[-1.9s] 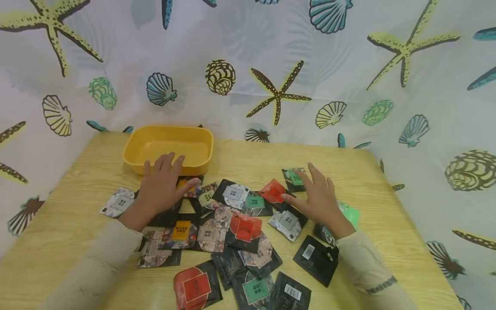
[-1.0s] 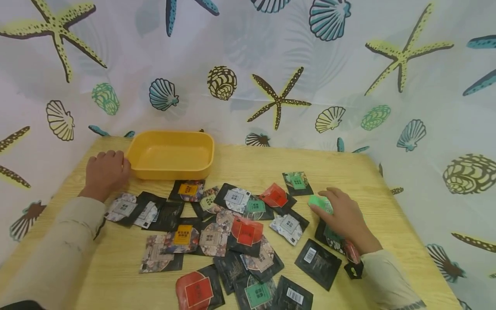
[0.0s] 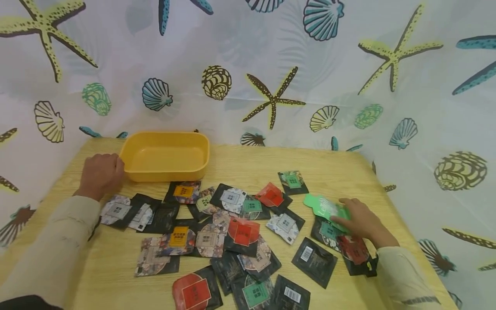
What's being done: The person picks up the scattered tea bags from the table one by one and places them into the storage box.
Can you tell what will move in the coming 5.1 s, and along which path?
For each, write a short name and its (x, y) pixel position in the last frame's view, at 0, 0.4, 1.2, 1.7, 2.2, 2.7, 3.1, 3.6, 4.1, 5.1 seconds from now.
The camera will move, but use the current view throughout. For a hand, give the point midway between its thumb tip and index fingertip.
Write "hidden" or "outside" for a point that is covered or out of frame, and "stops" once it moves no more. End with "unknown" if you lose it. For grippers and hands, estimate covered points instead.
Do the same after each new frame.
bright green tea packet: (327, 209) (328, 213) (240, 161) (185, 148) (157, 161) stops
red and black tea packet: (273, 197) (273, 197) (273, 197) (273, 197) (273, 197) (273, 197) (273, 197) (270, 196) (267, 187) (193, 154)
right hand: (332, 207) (333, 209) (259, 154) (211, 146) (199, 149) (246, 168) (277, 186) (274, 195) (272, 183) (204, 152)

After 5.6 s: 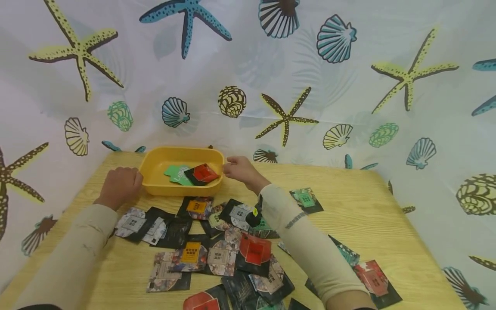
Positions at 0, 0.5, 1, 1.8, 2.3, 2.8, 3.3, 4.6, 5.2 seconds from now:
black floral tea packet with green label: (306, 200) (306, 200) (305, 201) (303, 198) (286, 183) (231, 171) (202, 171) stops
right hand: (228, 162) (288, 168) (310, 192) (307, 202) (288, 187) (244, 168) (211, 171) (208, 208) (211, 211)

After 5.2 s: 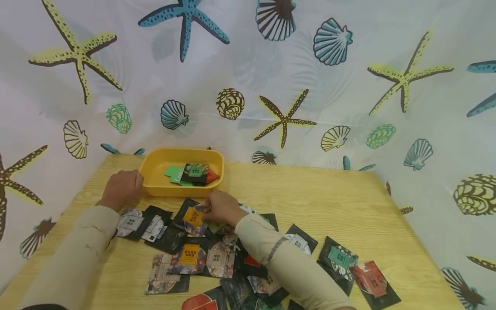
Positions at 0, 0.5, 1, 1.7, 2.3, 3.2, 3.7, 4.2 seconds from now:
black floral tea packet with orange label: (192, 217) (195, 194) (194, 177) (183, 182) (178, 182) stops
black tea packet with barcode: (171, 239) (171, 239) (171, 239) (171, 239) (168, 239) (172, 229) (182, 191) (197, 172)
right hand: (209, 213) (212, 190) (209, 177) (203, 178) (178, 220) (185, 222) (197, 191) (214, 170)

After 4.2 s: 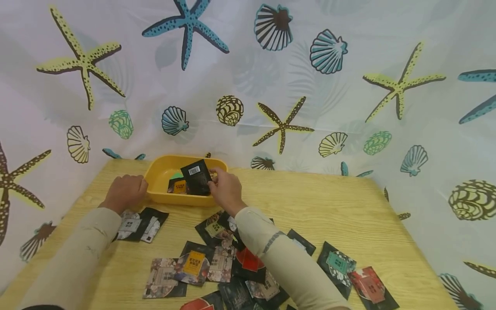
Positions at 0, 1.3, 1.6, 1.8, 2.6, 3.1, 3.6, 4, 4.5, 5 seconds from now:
black tea packet with barcode: (197, 177) (205, 185) (205, 185) (205, 185) (205, 185) hidden hidden hidden hidden hidden
white patterned black tea packet: (153, 226) (152, 213) (156, 216) (161, 218) (182, 231) (207, 180) (202, 187) stops
white floral black tea packet: (131, 225) (131, 225) (134, 226) (146, 228) (146, 241) stops
white patterned black tea packet: (237, 220) (237, 220) (237, 220) (237, 220) (237, 220) (237, 220) (237, 220) (237, 220) (236, 220) (224, 179)
right hand: (213, 174) (145, 232) (153, 238) (165, 234) (190, 210) (220, 174) (228, 175) (239, 201) (242, 214) (236, 180)

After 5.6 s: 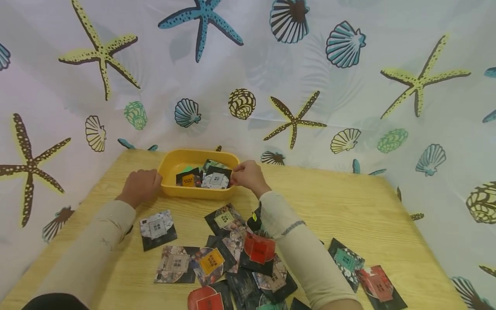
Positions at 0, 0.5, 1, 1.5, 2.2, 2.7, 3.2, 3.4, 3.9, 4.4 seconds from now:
black floral tea packet with pale yellow label: (224, 220) (224, 220) (222, 218) (221, 218) (214, 174) (192, 179) (186, 181) stops
red and black tea packet: (258, 252) (258, 252) (258, 252) (258, 252) (258, 252) (258, 252) (258, 252) (258, 252) (254, 251) (250, 225)
right hand: (235, 173) (243, 200) (231, 215) (227, 212) (225, 172) (219, 169) (238, 183) (251, 209) (260, 245) (258, 214)

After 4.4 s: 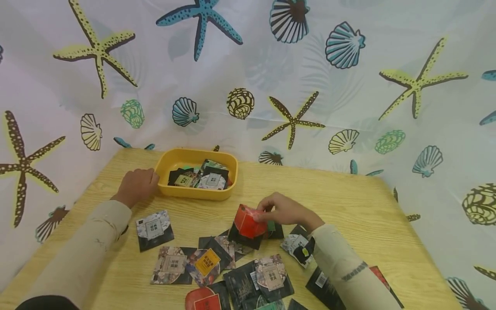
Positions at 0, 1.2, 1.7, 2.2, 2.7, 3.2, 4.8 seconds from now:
red and black tea packet: (248, 226) (191, 171) stops
dark tea packet with teal label: (273, 228) (273, 228) (273, 228) (266, 226) (262, 223) (232, 174) (216, 173)
right hand: (256, 215) (230, 173) (271, 206) (266, 213) (265, 214) (241, 175) (301, 235)

